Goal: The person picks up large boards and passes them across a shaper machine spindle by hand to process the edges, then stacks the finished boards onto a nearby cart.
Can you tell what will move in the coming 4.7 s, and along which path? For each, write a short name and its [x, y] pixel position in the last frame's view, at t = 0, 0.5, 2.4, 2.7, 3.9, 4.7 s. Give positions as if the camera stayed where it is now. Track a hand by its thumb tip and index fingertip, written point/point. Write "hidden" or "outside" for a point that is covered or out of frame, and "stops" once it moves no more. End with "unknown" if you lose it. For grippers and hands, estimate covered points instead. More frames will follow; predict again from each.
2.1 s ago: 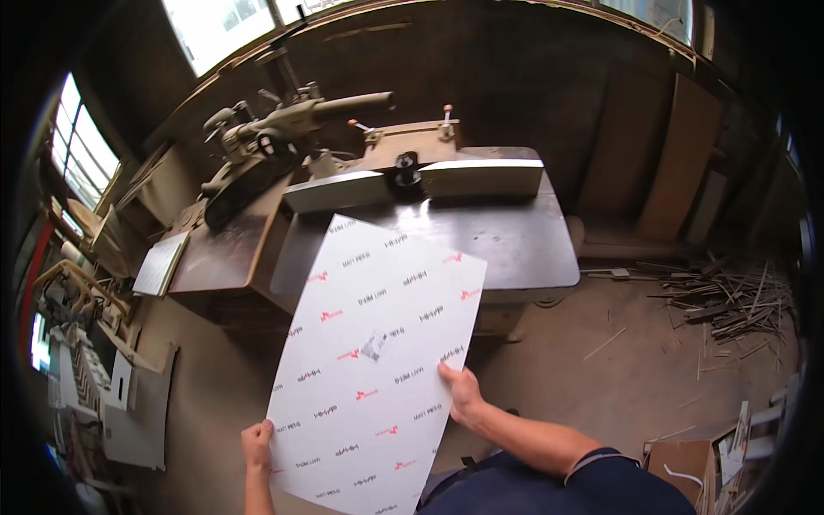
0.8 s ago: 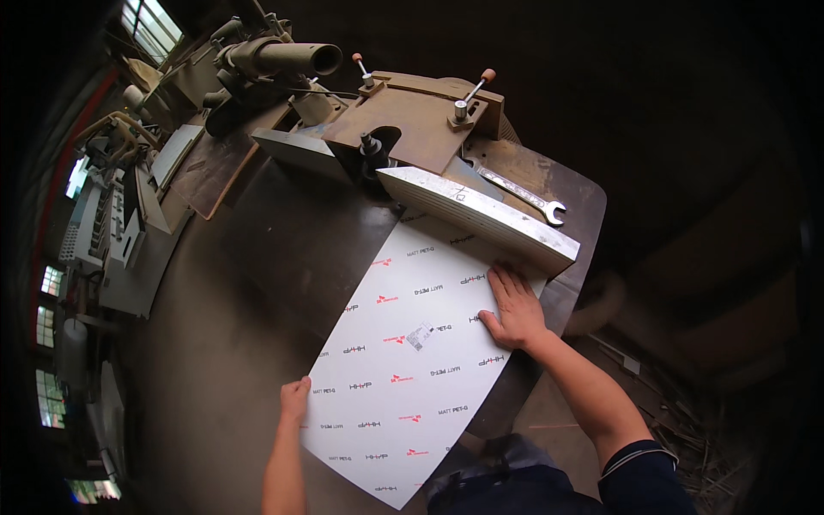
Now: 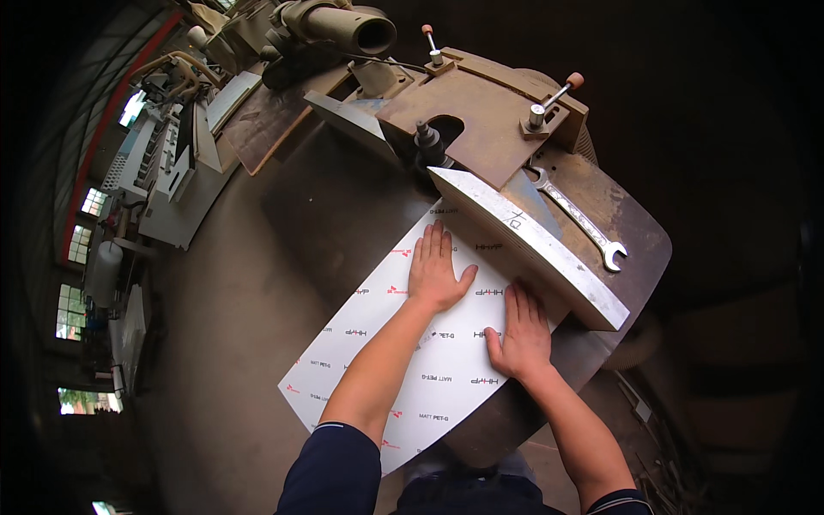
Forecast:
white film-covered board with printed logos: [418, 335] [409, 328] [355, 271] [350, 261] [337, 242] [321, 222]
right hand: [493, 331]/[515, 289] [486, 318]/[506, 275] [422, 254]/[440, 214] [413, 246]/[432, 207] [380, 217]/[401, 184] [361, 195]/[377, 166]

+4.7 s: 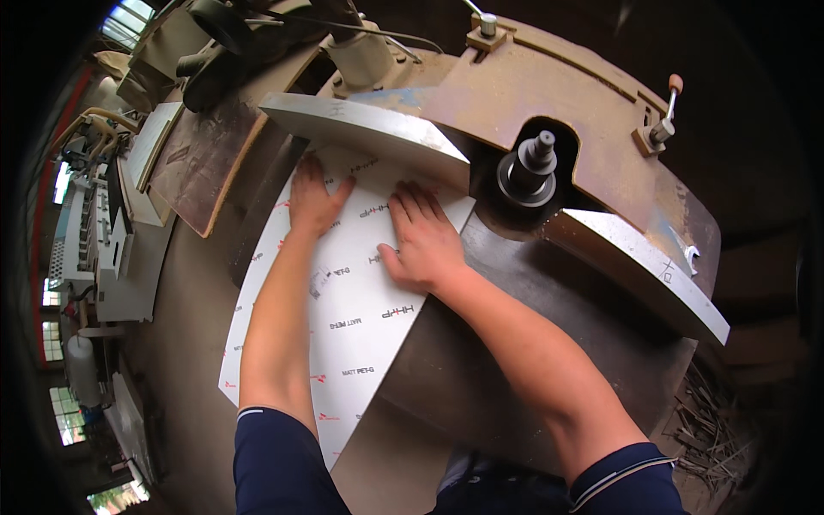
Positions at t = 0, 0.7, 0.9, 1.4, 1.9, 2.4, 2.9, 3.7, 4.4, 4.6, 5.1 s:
white film-covered board with printed logos: [328, 290] [332, 305] [330, 304] [174, 338] [147, 383] [118, 352] [112, 332] [97, 313] [84, 310] [80, 317] [79, 331]
short black metal profile strip: hidden [117, 249] [117, 249] [117, 249] [117, 249] [117, 249] [117, 249] [117, 249] [85, 292] [82, 300] [80, 309]
left hand: [350, 180]/[314, 155] [263, 303]/[265, 322] [255, 309]/[259, 328] [144, 402]/[149, 401] [112, 425]/[115, 418] [92, 380]/[95, 377] [90, 359]/[94, 359] [86, 330]/[92, 337] [82, 319]/[85, 325] [79, 321]/[82, 327] [78, 329]/[81, 336]
right hand: [388, 242]/[401, 194] [418, 339]/[411, 324] [401, 418]/[406, 406] [243, 366]/[238, 340] [179, 343]/[186, 343] [141, 323]/[143, 320] [134, 309]/[134, 308] [126, 248]/[124, 245] [84, 288]/[80, 289] [81, 296]/[76, 299] [80, 306]/[75, 309]

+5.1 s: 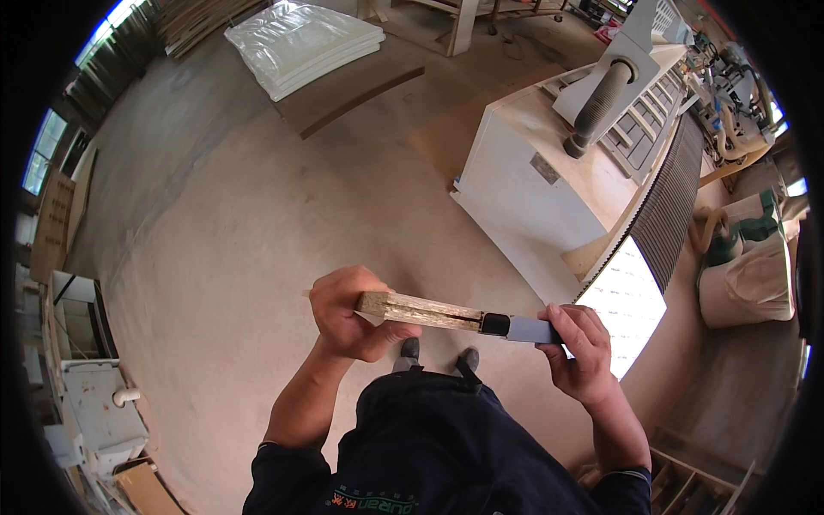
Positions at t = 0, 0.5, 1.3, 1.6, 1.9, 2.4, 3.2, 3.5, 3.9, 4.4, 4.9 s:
white film-covered board with printed logos: [412, 310] [398, 317] [399, 325] [395, 322] [391, 321] [396, 324] [620, 280] [677, 256] [633, 328] [621, 325] [633, 327]
short black metal profile strip: [525, 330] [461, 331] [479, 343] [480, 338] [484, 338] [502, 342] [572, 372] [621, 377] [639, 389] [638, 372] [598, 439]
left hand: [423, 327]/[383, 304] [440, 334]/[406, 307] [440, 347]/[394, 318] [429, 345]/[392, 316] [425, 342]/[387, 317] [414, 343]/[373, 318] [338, 13]/[358, 28] [650, 58]/[636, 77] [597, 275]/[587, 282] [589, 287]/[576, 290] [543, 355]/[554, 338]
right hand: [540, 338]/[547, 306] [492, 339]/[484, 301] [506, 347]/[501, 310] [511, 346]/[514, 307] [504, 352]/[518, 316] [534, 345]/[529, 337] [536, 371]/[537, 360] [575, 373]/[574, 366] [612, 388]/[605, 387] [616, 377]/[610, 377] [573, 441]/[568, 442]

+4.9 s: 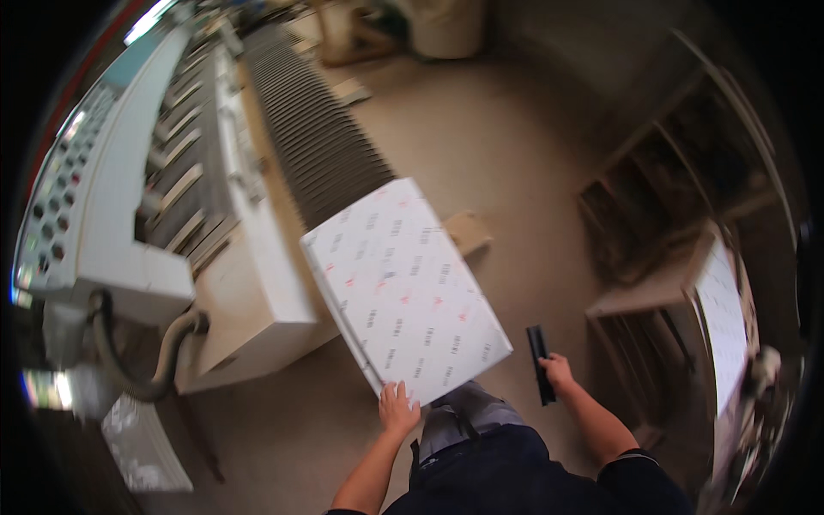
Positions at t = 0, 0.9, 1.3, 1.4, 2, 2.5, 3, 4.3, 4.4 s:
white film-covered board with printed logos: [402, 294] [446, 299] stops
white film-covered board with printed logos: [724, 315] [724, 315] [719, 327] [716, 327] [694, 324] [688, 349] [702, 346] [712, 389] [712, 390]
short black metal profile strip: [541, 364] [701, 432] [709, 415] [710, 416] [722, 242] stops
left hand: [415, 402]/[400, 383] [604, 343]/[596, 330] [689, 288]/[683, 267] [688, 282]/[678, 262] [690, 289]/[675, 283] [689, 347]/[677, 344] [695, 352]/[688, 345] [728, 311]/[723, 315] [728, 313]/[723, 318]
right hand: [541, 359]/[540, 362] [713, 428]/[714, 432] [715, 414]/[719, 415] [713, 416]/[715, 415] [701, 427]/[702, 424] [706, 408]/[703, 400] [713, 409]/[712, 397] [721, 424]/[715, 427] [720, 424]/[714, 428]

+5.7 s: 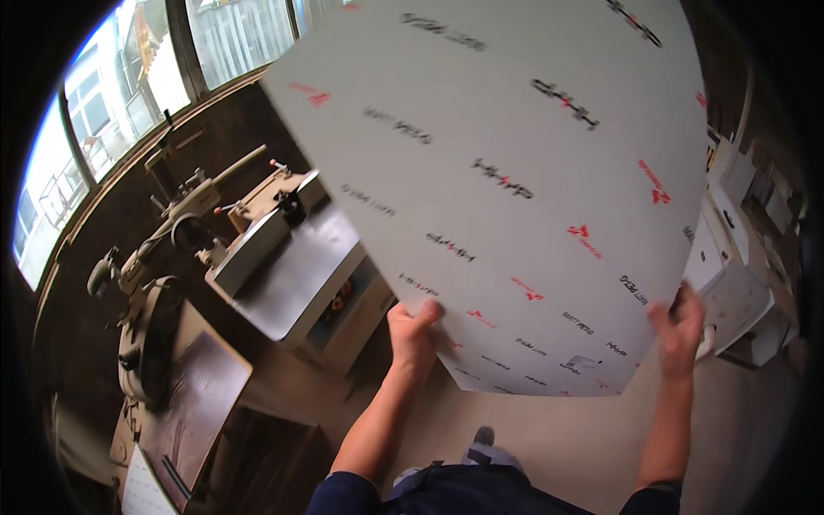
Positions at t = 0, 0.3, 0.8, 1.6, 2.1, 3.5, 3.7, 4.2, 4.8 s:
white film-covered board with printed logos: [534, 225] [465, 148] [435, 174] [461, 230] [412, 234] [391, 223] [392, 226] [380, 224] [371, 233]
left hand: [436, 301]/[442, 292] [409, 222]/[414, 209] [358, 222]/[353, 220] [491, 323]/[482, 338] [475, 295]/[466, 299] [401, 224]/[387, 235] [361, 220]/[343, 232] [343, 224]/[322, 234] [336, 231]/[314, 242]
right hand: [650, 309]/[652, 288] [597, 313]/[594, 299] [561, 202]/[550, 204] [444, 177]/[446, 182] [376, 191]/[375, 191] [378, 203]/[358, 197] [378, 202]/[357, 197] [376, 206]/[353, 202] [370, 214]/[346, 209]

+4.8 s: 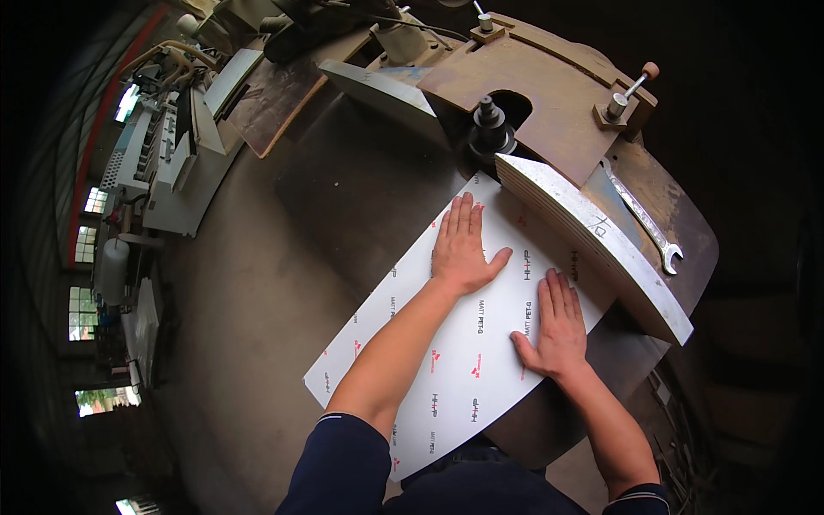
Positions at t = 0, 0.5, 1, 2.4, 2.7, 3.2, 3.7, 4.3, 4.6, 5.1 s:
white film-covered board with printed logos: [453, 322] [439, 298] [417, 281] [348, 209] [342, 213] [341, 224] [329, 227] [154, 194] [156, 213] [167, 180]
left hand: [506, 251]/[473, 203] [484, 232]/[452, 186] [464, 214]/[435, 172] [381, 147]/[362, 119] [377, 145]/[357, 122] [296, 218]/[291, 227] [272, 218]/[275, 233] [161, 265]/[173, 276] [160, 271]/[169, 280] [161, 226]/[170, 230]
right hand: [522, 334]/[549, 282] [502, 311]/[527, 260] [487, 286]/[506, 240] [401, 195]/[407, 159] [400, 186]/[401, 154] [424, 189]/[420, 167] [372, 311]/[371, 318] [204, 242]/[209, 236] [197, 230]/[199, 228] [203, 179]/[207, 181]

